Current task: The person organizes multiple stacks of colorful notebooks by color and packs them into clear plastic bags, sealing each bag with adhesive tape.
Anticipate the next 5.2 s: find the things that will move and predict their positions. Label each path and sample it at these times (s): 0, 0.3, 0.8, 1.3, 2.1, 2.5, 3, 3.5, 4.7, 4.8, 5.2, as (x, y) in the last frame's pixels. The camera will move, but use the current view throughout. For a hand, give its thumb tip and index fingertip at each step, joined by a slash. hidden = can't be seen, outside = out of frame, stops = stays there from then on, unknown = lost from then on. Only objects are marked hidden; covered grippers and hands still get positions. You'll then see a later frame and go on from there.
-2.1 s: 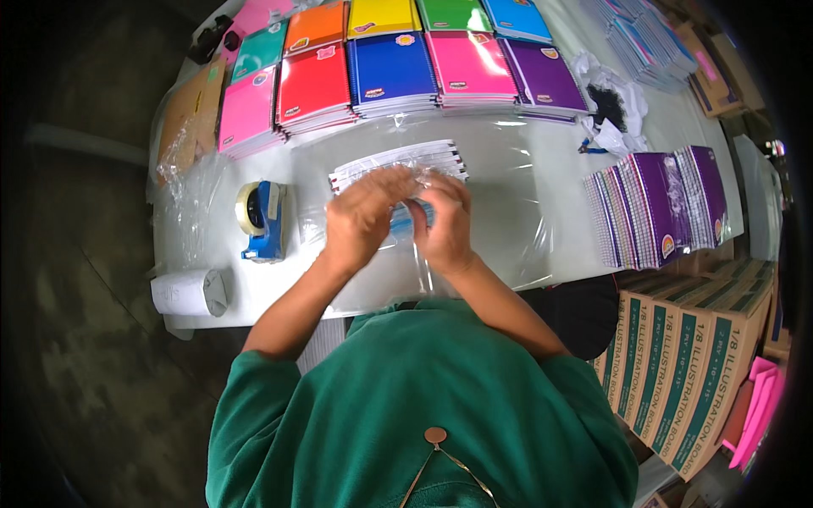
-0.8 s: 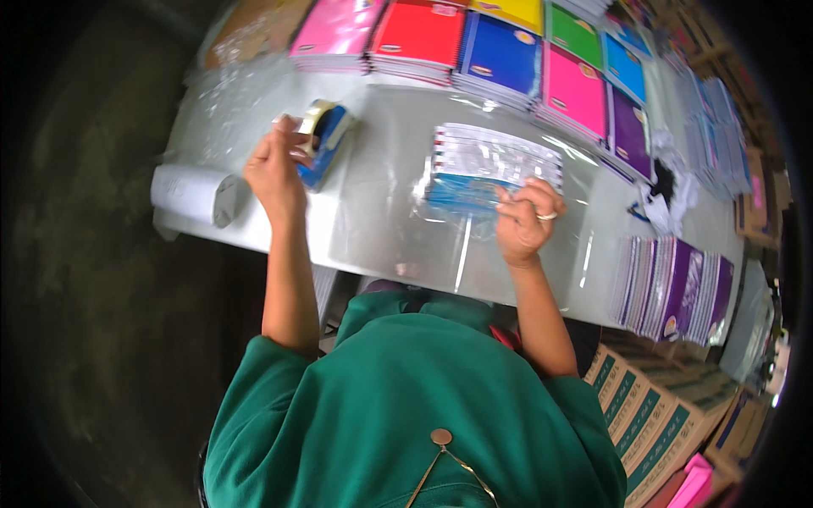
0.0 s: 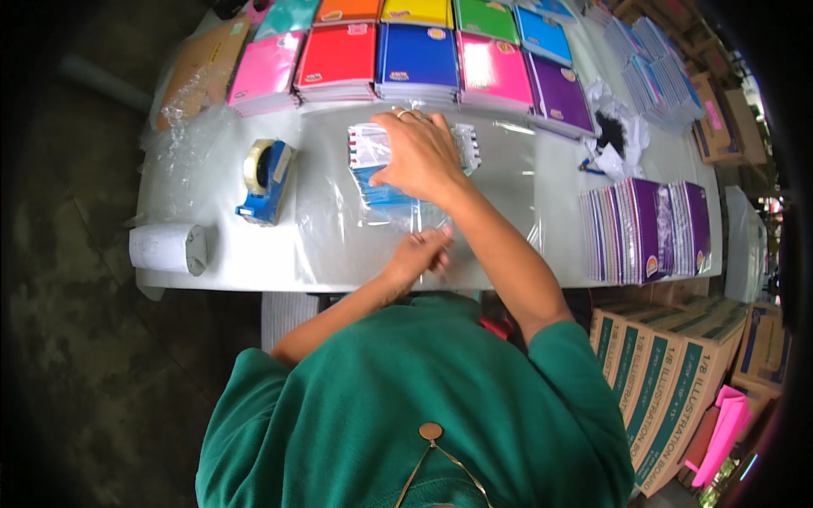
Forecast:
plastic-wrapped notebook bundle: (406, 163) (364, 150) (384, 156) (383, 153) (380, 157) (379, 151) (382, 157) (380, 161) (506, 209) (598, 209) (715, 224)
left hand: (441, 230)/(444, 247) (338, 182)/(336, 148) (206, 91)/(229, 77) (365, 171)/(363, 151) (332, 1)/outside (381, 174)/(391, 173) (239, 200)/(245, 204) (242, 257)/(243, 264) (448, 174)/(456, 177) (567, 153)/(565, 152) (719, 201)/(701, 191)
right hand: (380, 183)/(381, 119) (435, 196)/(460, 126) (488, 130)/(512, 92) (416, 135)/(448, 107) (388, 176)/(377, 152) (400, 163)/(402, 140) (398, 179)/(399, 184) (401, 179)/(404, 185) (507, 295)/(509, 281) (595, 297)/(606, 288) (567, 370)/(587, 369)

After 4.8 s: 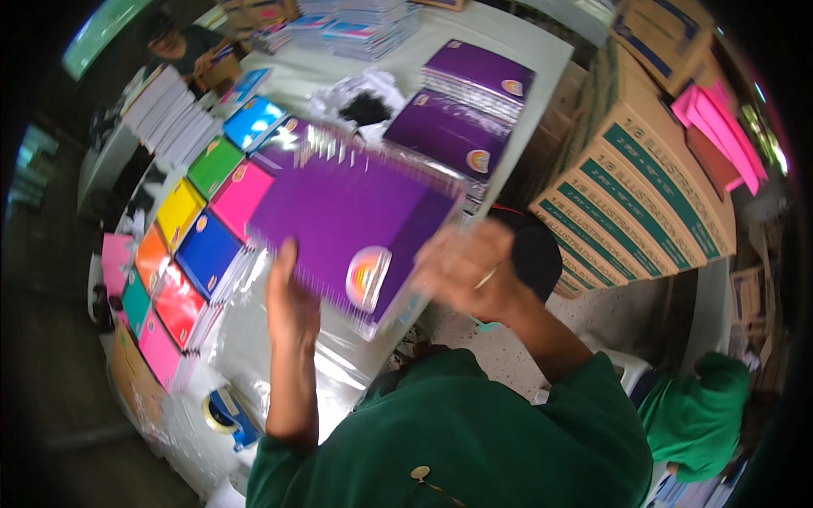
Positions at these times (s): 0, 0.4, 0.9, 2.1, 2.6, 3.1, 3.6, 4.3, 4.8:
plastic-wrapped notebook bundle: (353, 229) (485, 48) (480, 69) stops
purple notebook: (282, 142) (282, 142) (282, 142) (304, 150) (234, 267) (214, 301) stops
dark blue notebook: (207, 251) (207, 251) (207, 251) (187, 254) (136, 272) (212, 384) stops
red notebook: (178, 305) (178, 305) (178, 305) (178, 305) (178, 305) (178, 305) (272, 338) stops
hot pink notebook: (241, 197) (241, 197) (241, 197) (241, 197) (241, 197) (241, 197) (249, 201) (235, 150) (234, 216)
light pink notebook: (159, 349) (159, 349) (159, 349) (159, 349) (159, 349) (159, 349) (159, 349) (160, 359) (237, 340)
left hand: (284, 241)/(298, 223) (462, 29)/(449, 45) (382, 143)/(350, 131) (230, 245)/(210, 239) (145, 296)/(139, 296) (220, 342)/(198, 315) (312, 363)/(303, 347) (169, 350)/(166, 352) (227, 357)/(218, 345)
right hand: (432, 280)/(412, 280) (522, 315)/(533, 297) (443, 280)/(441, 255) (317, 125)/(332, 112) (269, 251)/(256, 243) (279, 207)/(267, 190) (260, 196)/(267, 169) (304, 130)/(301, 112) (300, 188)/(273, 192)

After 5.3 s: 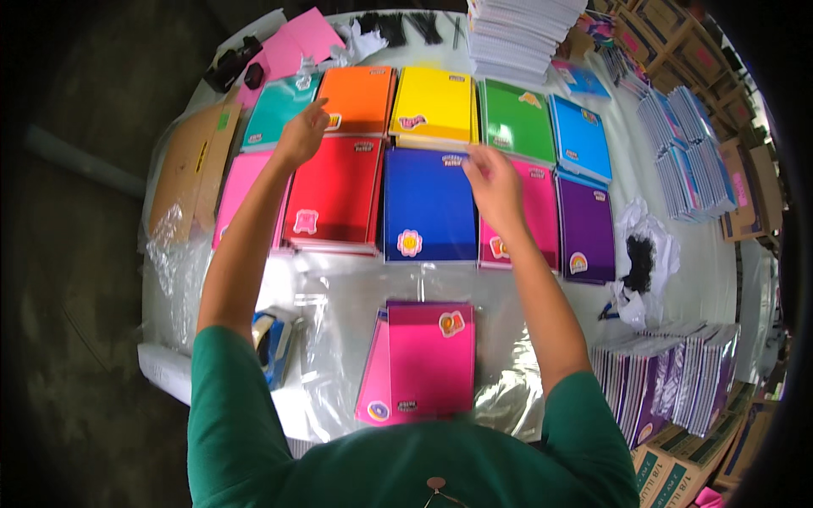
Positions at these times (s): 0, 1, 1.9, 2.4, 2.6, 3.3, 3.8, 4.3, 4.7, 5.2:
teal notebook: (280, 110) (413, 367) (357, 355) hidden hidden hidden hidden hidden hidden hidden
yellow notebook: (434, 105) (565, 280) (381, 323) (381, 323) (381, 323) (381, 323) (381, 323) hidden hidden hidden
orange notebook: (356, 100) (356, 100) (334, 106) (382, 373) (383, 414) (383, 414) (383, 414) hidden hidden hidden
green notebook: (517, 119) (517, 119) (506, 113) (438, 354) (423, 369) (428, 370) (444, 354) hidden hidden hidden
light blue notebook: (581, 137) (581, 137) (581, 137) (581, 137) (581, 137) (587, 190) (396, 387) (394, 448) (416, 454) (423, 432)
left hand: (325, 114)/(323, 98) (349, 361)/(373, 350) (331, 124)/(286, 113) (370, 391)/(352, 403) (380, 385)/(363, 364) (411, 383)/(402, 352) (377, 361)/(350, 333) (363, 468)/(331, 379) (387, 465)/(349, 382) (397, 434)/(389, 397)
right hand: (465, 164)/(470, 149) (541, 270)/(548, 244) (518, 121)/(549, 106) (479, 364)/(483, 344) (483, 334)/(498, 312) (562, 241)/(572, 228) (451, 361)/(448, 349) (430, 466)/(466, 405) (449, 469)/(484, 393) (440, 437)/(454, 388)

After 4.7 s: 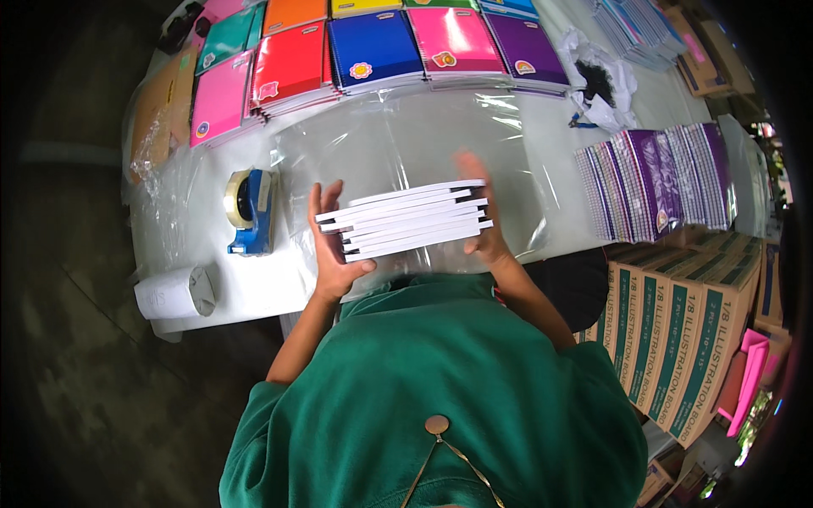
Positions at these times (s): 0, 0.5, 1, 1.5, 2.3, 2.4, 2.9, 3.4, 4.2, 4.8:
light blue notebook: (413, 244) (424, 251) (407, 172) (406, 175) (405, 177) (405, 177) (405, 177) (405, 177) (404, 188) (415, 189)
clear plastic sheet: (406, 152) (406, 152) (406, 152) (406, 152) (419, 201) (415, 202) (411, 195) (418, 189) (407, 174) (421, 174)
left hand: (383, 264)/(326, 186) (397, 265)/(379, 226) (383, 187)/(379, 210) (362, 177)/(340, 163) (331, 178)/(329, 184) (335, 172)/(337, 172) (335, 175)/(325, 169) (395, 180)/(392, 192) (392, 52)/(389, 48) (422, 108)/(397, 83)
right hand: (455, 252)/(467, 167) (442, 249)/(442, 194) (432, 167)/(448, 195) (451, 150)/(454, 138) (507, 153)/(509, 153) (504, 144)/(504, 139) (490, 155)/(491, 150) (444, 157)/(440, 170) (397, 200)/(406, 203) (401, 199)/(406, 200)

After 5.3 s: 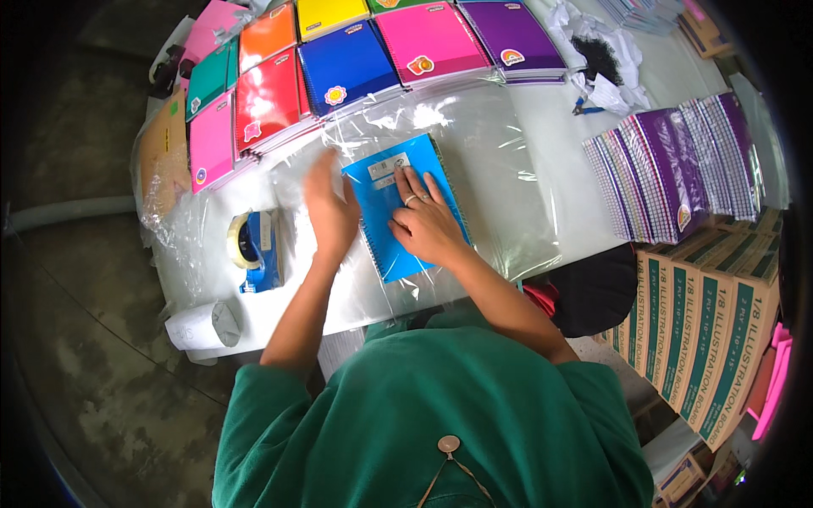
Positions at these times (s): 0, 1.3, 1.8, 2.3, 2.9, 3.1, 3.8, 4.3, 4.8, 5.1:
light blue notebook: (404, 208) (409, 201) (412, 198) (409, 200) (404, 202) (405, 202) (404, 203) (405, 203) (404, 201) (389, 229)
clear plastic sheet: (404, 203) (413, 207) (417, 205) (413, 205) (408, 206) (408, 204) (410, 207) (407, 202) (406, 200) (382, 194)
left hand: (344, 168)/(333, 147) (437, 300)/(434, 264) (264, 281)/(263, 280) (241, 317)/(250, 318) (220, 284)/(223, 284) (217, 277)/(221, 275) (251, 313)/(256, 322) (334, 192)/(335, 194) (361, 196)/(346, 188) (325, 216)/(311, 178)
right hand: (394, 222)/(402, 222) (403, 222)/(414, 223) (419, 222)/(401, 203) (421, 218)/(392, 175) (417, 225)/(387, 180) (417, 226)/(388, 180) (418, 223)/(388, 178) (412, 224)/(381, 156) (412, 178)/(447, 121) (419, 199)/(437, 135)

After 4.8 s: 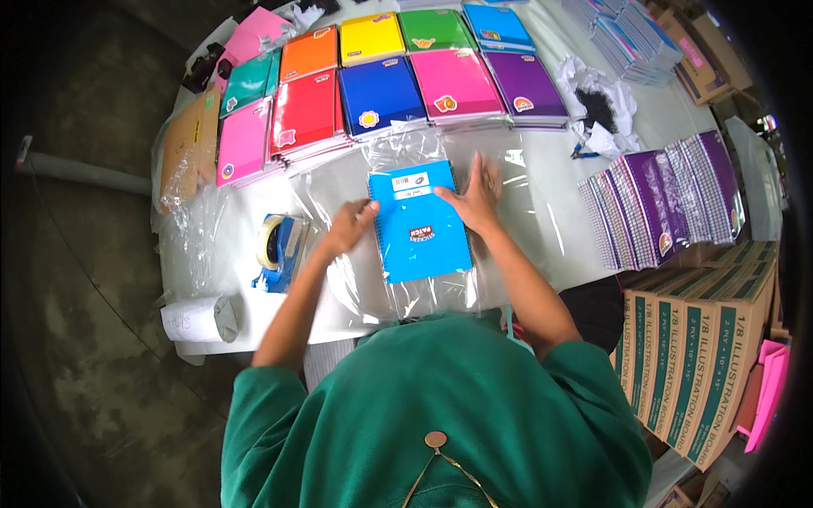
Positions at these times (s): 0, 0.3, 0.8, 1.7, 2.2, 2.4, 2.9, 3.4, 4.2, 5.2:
blue tape dispenser: (280, 251) (280, 251) (280, 251) (280, 251) (280, 251) (280, 251) (280, 251) (280, 251) (253, 220) (251, 218)
light blue notebook: (420, 221) (413, 235) (407, 251) (388, 236) (435, 223) (408, 227) (387, 230) (387, 219) (400, 222) (386, 224)
clear plastic sheet: (420, 221) (410, 205) (402, 220) (402, 205) (410, 193) stops
left hand: (382, 212)/(366, 204) (358, 216)/(344, 185) (314, 168)/(312, 151) (356, 219)/(334, 181) (428, 220)/(422, 188) (408, 218)/(398, 167) (363, 97)/(365, 80) (335, 258)/(327, 254) (248, 225)/(253, 235) (411, 224)/(412, 252)
right hand: (428, 202)/(465, 156) (442, 214)/(460, 164) (462, 149)/(470, 122) (403, 227)/(389, 192) (463, 197)/(483, 163) (421, 224)/(417, 191) (410, 223)/(399, 197) (422, 214)/(418, 217) (429, 207)/(430, 214) (426, 215)/(407, 192)

